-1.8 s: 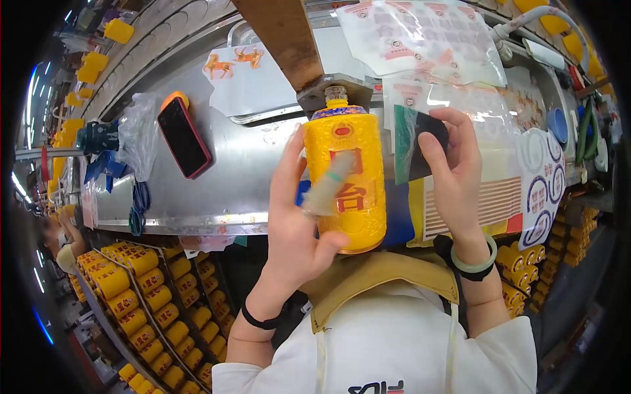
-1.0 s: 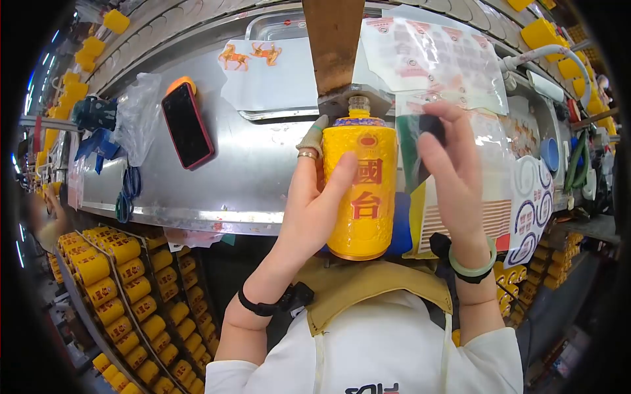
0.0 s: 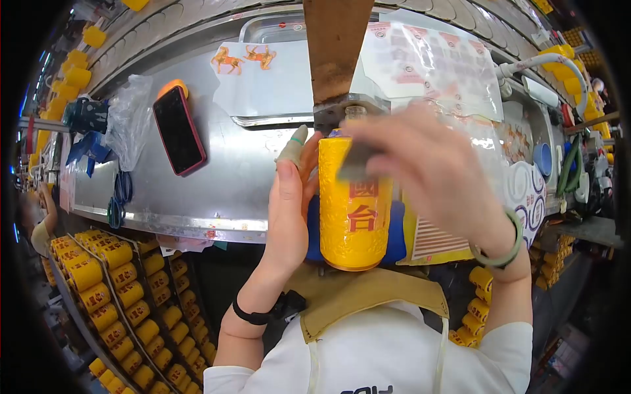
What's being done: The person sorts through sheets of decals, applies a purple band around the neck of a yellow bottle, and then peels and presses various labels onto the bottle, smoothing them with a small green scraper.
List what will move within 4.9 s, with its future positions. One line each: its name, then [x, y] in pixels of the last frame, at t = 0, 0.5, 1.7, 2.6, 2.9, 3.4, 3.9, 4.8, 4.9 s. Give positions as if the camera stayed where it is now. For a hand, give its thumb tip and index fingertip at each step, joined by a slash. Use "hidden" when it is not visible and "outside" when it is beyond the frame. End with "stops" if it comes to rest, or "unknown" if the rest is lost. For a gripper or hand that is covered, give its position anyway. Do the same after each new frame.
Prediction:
green and black scraper: [359, 162] [350, 139] [432, 185] [355, 155] [405, 129] [446, 200] [437, 201] [425, 184] [414, 179]
left hand: [275, 158]/[305, 132] [249, 171]/[288, 137] [383, 266]/[382, 230] [360, 256]/[297, 192] [369, 266]/[317, 190] [376, 282]/[337, 192] [374, 267]/[352, 202] [358, 179]/[326, 126] [359, 172]/[332, 123]
right hand: [385, 164]/[362, 132] [369, 166]/[350, 140] [435, 191]/[437, 163] [368, 202]/[349, 198] [402, 158]/[402, 138] [450, 202]/[464, 176] [448, 196]/[455, 173] [384, 187]/[403, 141] [376, 181]/[394, 137]

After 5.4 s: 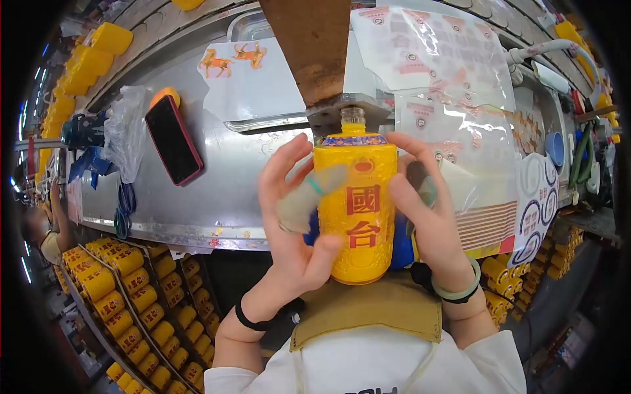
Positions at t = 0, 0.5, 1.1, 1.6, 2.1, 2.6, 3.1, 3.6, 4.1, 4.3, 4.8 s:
green and black scraper: [422, 184] [422, 184] [424, 184] [383, 194] [348, 259] [468, 205] [467, 152] [429, 95] [436, 95] [448, 92] [460, 124]
left hand: [336, 218]/[298, 136] [363, 250]/[357, 196] [369, 274]/[369, 221] [309, 262]/[306, 174] [238, 274]/[264, 171] [268, 270]/[301, 175] [282, 270]/[317, 175] [263, 275]/[298, 178] [271, 272]/[306, 178] [269, 275]/[302, 178] [276, 271]/[310, 178]
right hand: [381, 189]/[388, 145] [393, 174]/[386, 142] [394, 178]/[387, 145] [404, 227]/[383, 222] [367, 282]/[357, 287] [464, 209]/[455, 187] [459, 150]/[457, 134] [416, 111]/[417, 101] [423, 107]/[423, 97] [431, 111]/[436, 93] [452, 138]/[454, 131]

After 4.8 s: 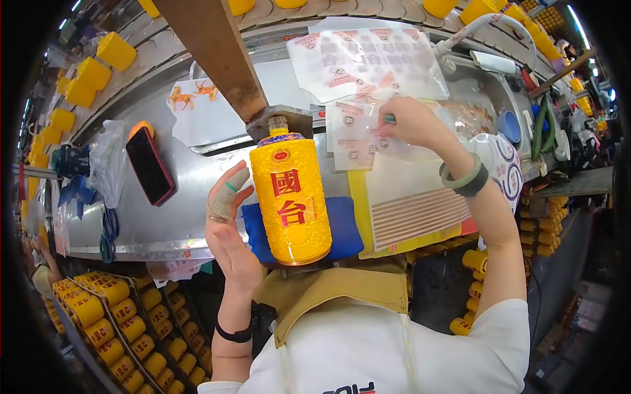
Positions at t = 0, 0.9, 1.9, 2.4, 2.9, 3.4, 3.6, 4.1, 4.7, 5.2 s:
green and black scraper: [389, 119] [397, 175] [347, 254] [343, 222] [346, 220] stops
round emblem decal: hidden [339, 176] [297, 235] stops
left hand: [212, 229]/[243, 170] [272, 253]/[241, 202] [295, 247]/[252, 198] [301, 254]/[255, 189] [307, 257]/[260, 194] unknown
right hand: [384, 133]/[386, 127] [351, 180]/[354, 174] [320, 249]/[330, 247] [305, 229]/[321, 213] [305, 229]/[321, 212] [308, 225]/[322, 212] [310, 223]/[322, 212] [309, 224]/[323, 211] [305, 231]/[322, 210] [304, 230]/[321, 209]

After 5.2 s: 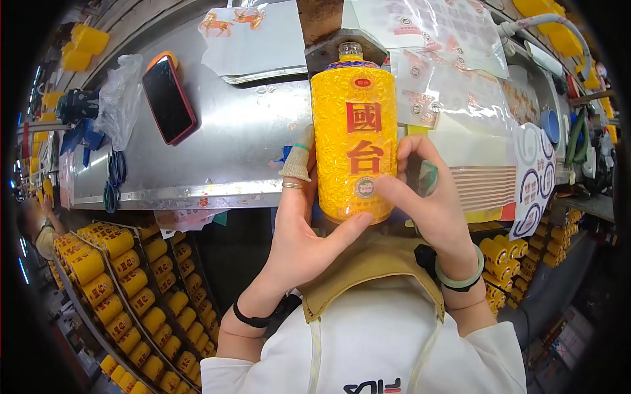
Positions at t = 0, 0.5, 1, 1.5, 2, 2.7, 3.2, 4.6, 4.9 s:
yellow bottle with red characters: [355, 139] [355, 138] [355, 138] [356, 137] [355, 140] [359, 141] [354, 139] [360, 141] [372, 142]
green and black scraper: [427, 177] [416, 173] [370, 189] [416, 197] [405, 218] [395, 233] [396, 204] [421, 204] [418, 200]
round emblem decal: [365, 187] [366, 187] [365, 187] [364, 187] [360, 186] [396, 180] hidden [356, 185] [365, 187]
right hand: [374, 183]/[394, 161] [393, 179]/[403, 151] [396, 180]/[380, 153] [428, 186]/[433, 164] [415, 205]/[418, 186] [402, 223]/[405, 206] [419, 197]/[407, 162] [433, 196]/[433, 176] [429, 190]/[427, 171]

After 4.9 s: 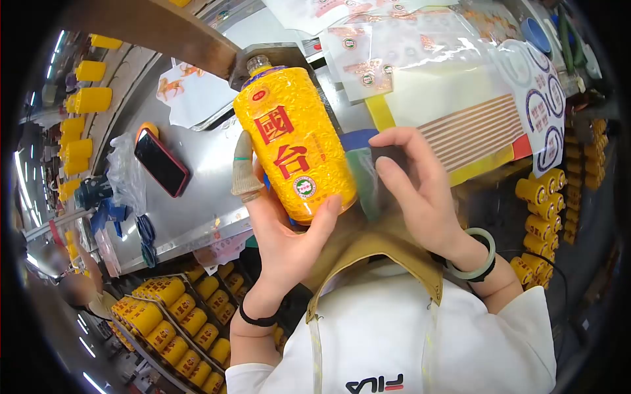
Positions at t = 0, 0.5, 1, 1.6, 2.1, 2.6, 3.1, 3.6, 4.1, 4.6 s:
green and black scraper: [375, 177] [373, 187] [373, 212] [375, 215] [383, 143] [334, 214] [328, 172] [346, 256] [379, 206] [369, 218]
round emblem decal: [305, 186] [303, 187] [307, 187] [342, 165] [341, 165] [331, 174] [319, 180] [306, 186] [300, 186] [309, 186]
left hand: [337, 199]/[253, 135] [338, 197]/[257, 139] [332, 208]/[266, 152] [341, 199]/[251, 152] [342, 201]/[250, 155] [330, 203]/[253, 154] [325, 205]/[263, 151] [317, 200]/[265, 156] [325, 213]/[317, 195] [309, 215]/[296, 218]
right hand: [384, 163]/[375, 144] [379, 175]/[372, 155] [373, 198]/[370, 179] [371, 203]/[373, 186] [395, 151]/[380, 126] [357, 239]/[336, 238] [357, 219]/[338, 218] [372, 251]/[364, 250] [386, 198]/[387, 165] [374, 208]/[375, 186]

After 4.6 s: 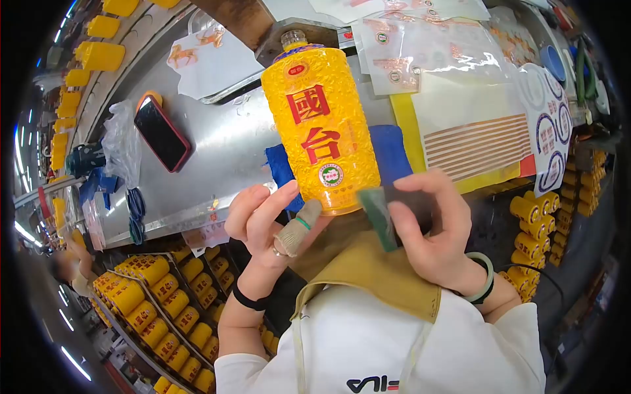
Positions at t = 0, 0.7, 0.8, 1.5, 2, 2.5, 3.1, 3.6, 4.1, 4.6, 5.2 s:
green and black scraper: [392, 215] [393, 219] [399, 207] [367, 225] [366, 134] [340, 41] outside [449, 69] [453, 88] [448, 120] [428, 134]
round emblem decal: [330, 175] [372, 158] [372, 158] [337, 173] [328, 173] [329, 175] hidden hidden hidden hidden hidden
orange horse decal: [210, 38] [210, 38] [210, 38] [210, 38] [210, 38] [210, 38] [210, 38] [210, 38] [210, 38] [223, 35] [249, 28]
left hand: [324, 205]/[317, 207] [344, 198]/[295, 152] [344, 198]/[294, 151] [324, 199]/[281, 156] [333, 198]/[279, 152] [330, 195]/[277, 152] [327, 202]/[321, 181] [356, 203]/[277, 138] [293, 172]/[240, 104] [260, 45]/[236, 40] [254, 54]/[222, 51]
right hand: [397, 205]/[403, 184] [394, 210]/[400, 190] [399, 205]/[405, 182] [387, 238]/[371, 241] [391, 186]/[372, 169] [352, 77]/[338, 51] outside [449, 60]/[435, 32] [420, 84]/[420, 76] [420, 112]/[409, 100] [398, 128]/[390, 114]

